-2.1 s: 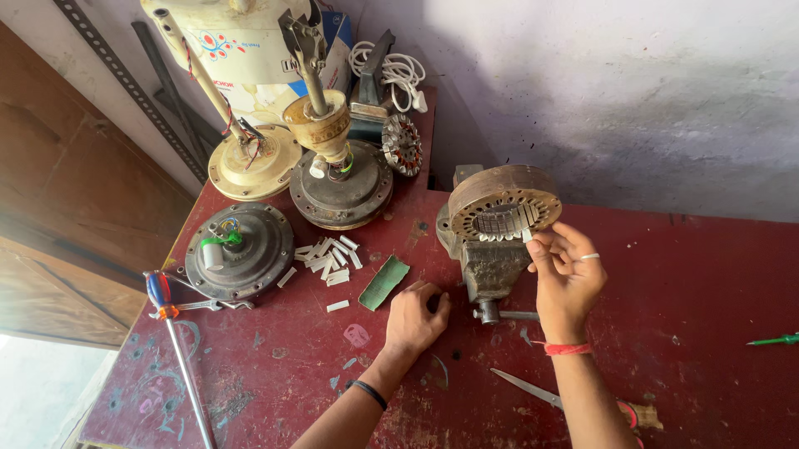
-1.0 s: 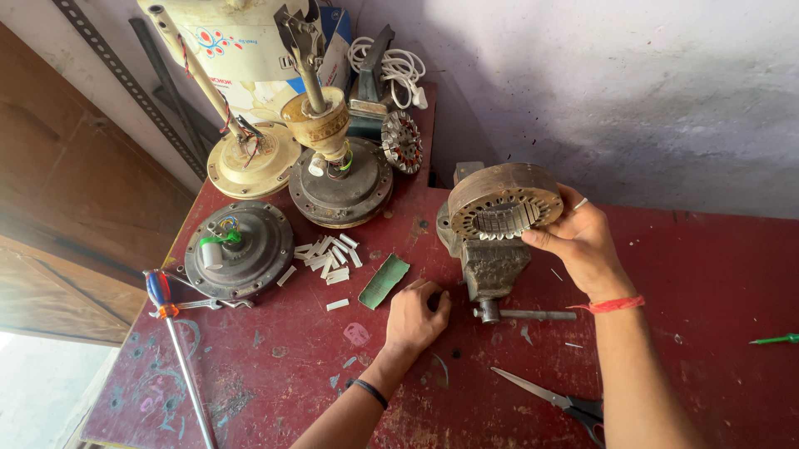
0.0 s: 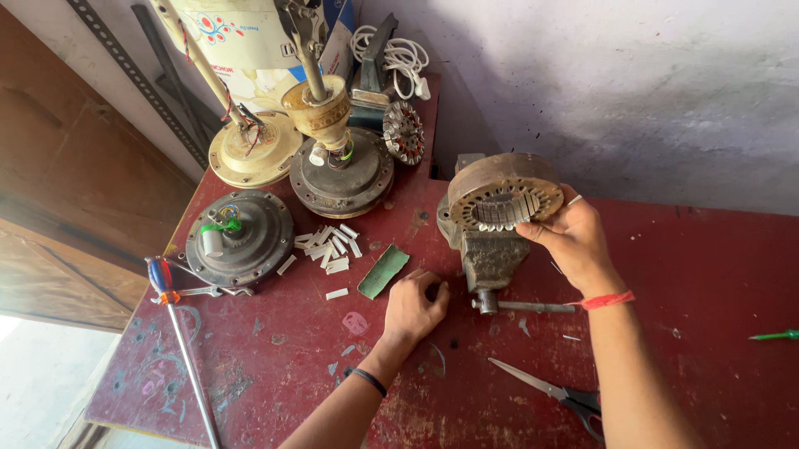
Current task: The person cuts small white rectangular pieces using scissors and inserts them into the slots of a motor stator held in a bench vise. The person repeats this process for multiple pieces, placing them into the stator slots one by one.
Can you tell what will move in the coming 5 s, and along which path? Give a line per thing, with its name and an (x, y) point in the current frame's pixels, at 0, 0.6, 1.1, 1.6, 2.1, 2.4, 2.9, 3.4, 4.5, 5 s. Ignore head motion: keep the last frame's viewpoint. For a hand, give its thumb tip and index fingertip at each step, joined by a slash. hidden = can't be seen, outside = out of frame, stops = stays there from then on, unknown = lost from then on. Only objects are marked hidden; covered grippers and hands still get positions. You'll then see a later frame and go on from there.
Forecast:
scissors with red and black handles: (558, 394) (558, 394) (539, 388) (564, 394) (564, 394) (564, 394) (564, 394) (536, 381) (499, 350) (497, 349)
small white rectangular paper piece: (336, 293) (336, 293) (344, 298) (434, 332) (435, 328) (430, 325) (426, 326) (430, 326) stops
left hand: (445, 286)/(440, 286) (340, 304)/(327, 282) (339, 301)/(340, 294) (425, 336)/(424, 332) (425, 333)/(427, 327) (422, 329)/(424, 324) (419, 324)/(415, 317) (425, 322)/(416, 315) (421, 320)/(425, 311) (440, 317)/(417, 308)
right hand: (520, 223)/(531, 187) (534, 374)/(538, 350) (512, 390)/(510, 371) (443, 345)/(444, 319) (443, 334)/(442, 330) (436, 322)/(441, 326) (434, 323)/(439, 325) (498, 373)/(502, 349) (469, 348)/(457, 328) (471, 352)/(458, 324)

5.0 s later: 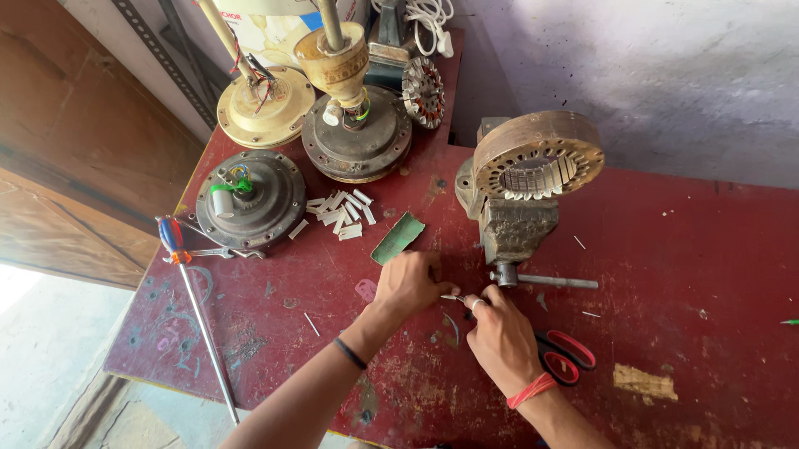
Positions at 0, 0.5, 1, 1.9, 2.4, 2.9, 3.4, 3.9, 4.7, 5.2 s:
scissors with red and black handles: (514, 326) (518, 326) (534, 340) (512, 331) (514, 331) (512, 328) (510, 332) (514, 333) stops
small white rectangular paper piece: (449, 296) (452, 296) (443, 297) (439, 294) (441, 292) (439, 290) (439, 293) (442, 291) (440, 287) (443, 278)
left hand: (456, 290)/(432, 281) (454, 288)/(435, 270) (438, 292)/(438, 279) (445, 338)/(443, 298) (446, 333)/(444, 297) (447, 331)/(444, 298) (446, 336)/(443, 297) (448, 338)/(444, 299) (449, 333)/(445, 293) (453, 326)/(448, 284)
right hand: (486, 327)/(474, 298) (487, 328)/(472, 300) (506, 330)/(492, 310) (472, 317)/(468, 301) (481, 329)/(468, 306) (479, 325)/(468, 297) (472, 318)/(469, 309) (467, 318)/(465, 310) (471, 301)/(478, 304) (469, 298)/(478, 298)

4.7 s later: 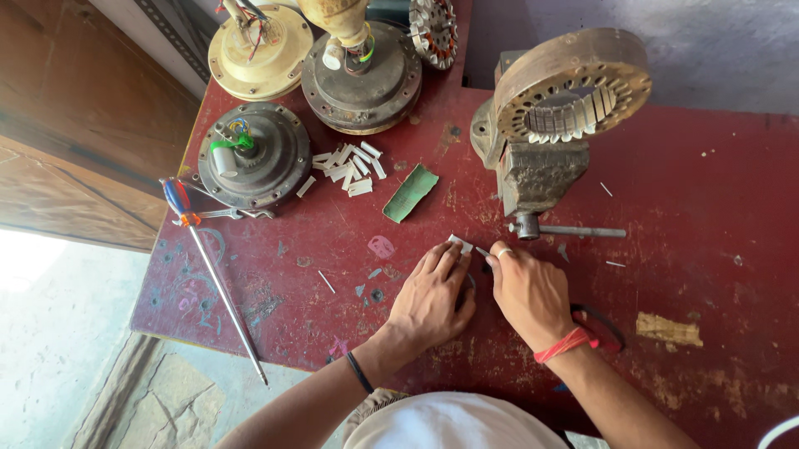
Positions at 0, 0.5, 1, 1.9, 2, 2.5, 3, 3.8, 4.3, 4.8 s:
scissors with red and black handles: (544, 289) (545, 286) (537, 285) (526, 281) (525, 281) (521, 285) (532, 287) (530, 285) (536, 290) (536, 295)
right hand: (492, 257)/(499, 261) (490, 254)/(500, 255) (486, 251)/(495, 248) (488, 256)/(489, 248) (488, 256)/(489, 249) (488, 250)/(491, 244) (491, 266)/(493, 251) (490, 267)/(485, 251) (487, 277)/(488, 262) (486, 259)/(493, 256)

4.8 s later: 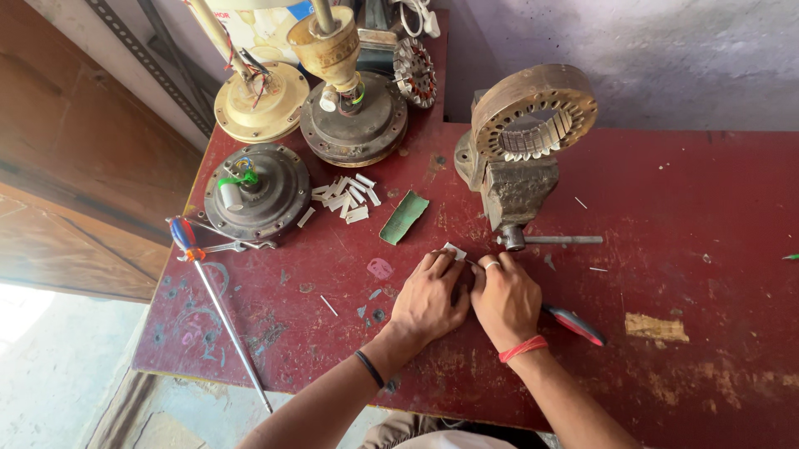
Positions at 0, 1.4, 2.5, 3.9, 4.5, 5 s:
scissors with red and black handles: (527, 297) (530, 306) (532, 297) (516, 283) (524, 290) (519, 283)
small white rectangular paper piece: (454, 252) (451, 256) (443, 267) (445, 266) (445, 261) (443, 255)
left hand: (464, 291)/(462, 260) (463, 277)/(452, 264) (447, 282)/(445, 252) (444, 280)/(446, 256) (441, 270)/(443, 250) (436, 245)/(443, 251)
right hand: (479, 267)/(485, 264) (488, 276)/(487, 272) (481, 279)/(476, 272) (477, 279)/(467, 272) (477, 276)/(475, 270) (476, 270)/(472, 260)

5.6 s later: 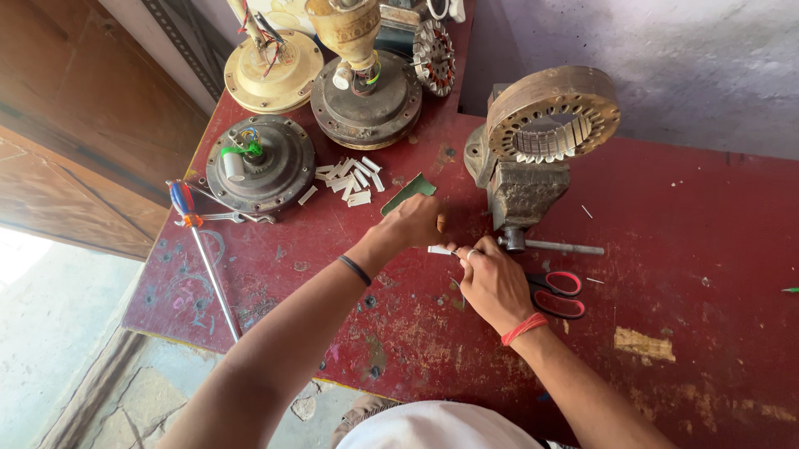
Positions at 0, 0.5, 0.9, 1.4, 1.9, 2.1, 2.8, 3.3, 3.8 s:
scissors with red and black handles: (514, 277) (517, 275) (516, 280) (518, 276) (507, 289) (508, 291) (513, 304) (530, 308) (519, 302)
small white rectangular paper piece: (439, 249) (440, 253) (439, 252) (439, 251) (429, 263) (431, 265) stops
left hand: (450, 248)/(438, 231) (450, 245)/(440, 228) (453, 246)/(436, 224) (451, 246)/(439, 226) (449, 248)/(438, 231) (449, 260)/(439, 239) (452, 258)/(438, 246) (435, 255)/(429, 247) (434, 260)/(418, 247)
right hand: (469, 266)/(462, 254) (477, 272)/(463, 252) (478, 274)/(467, 260) (476, 268)/(465, 247) (466, 284)/(456, 267) (467, 286)/(456, 268) (469, 298)/(463, 290) (481, 284)/(479, 283) (469, 276)/(467, 275)

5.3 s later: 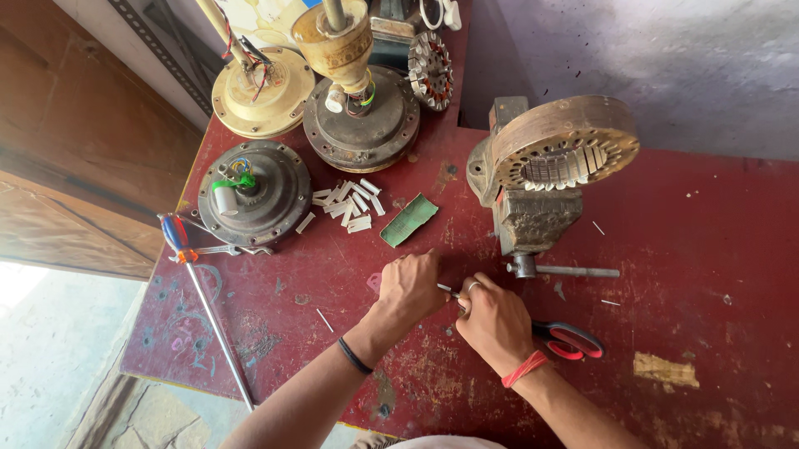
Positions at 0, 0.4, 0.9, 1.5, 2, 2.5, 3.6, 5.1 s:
scissors with red and black handles: (522, 323) (523, 323) (543, 339) (585, 355) stops
small white rectangular paper piece: (444, 288) (443, 290) (442, 292) (438, 291) (435, 292) (434, 303) (503, 266) (527, 260)
left hand: (444, 297)/(430, 268) (446, 287)/(432, 255) (445, 302)/(435, 277) (149, 219)/(147, 193) (164, 204)/(172, 191) (213, 191)/(221, 184) (485, 248)/(493, 265) (514, 269)/(519, 257)
right hand: (470, 304)/(470, 302) (465, 296)/(467, 299) (492, 305)/(490, 306) (465, 320)/(468, 303) (433, 327)/(435, 304) (436, 311)/(435, 303) (508, 278)/(514, 274) (539, 276)/(542, 257)

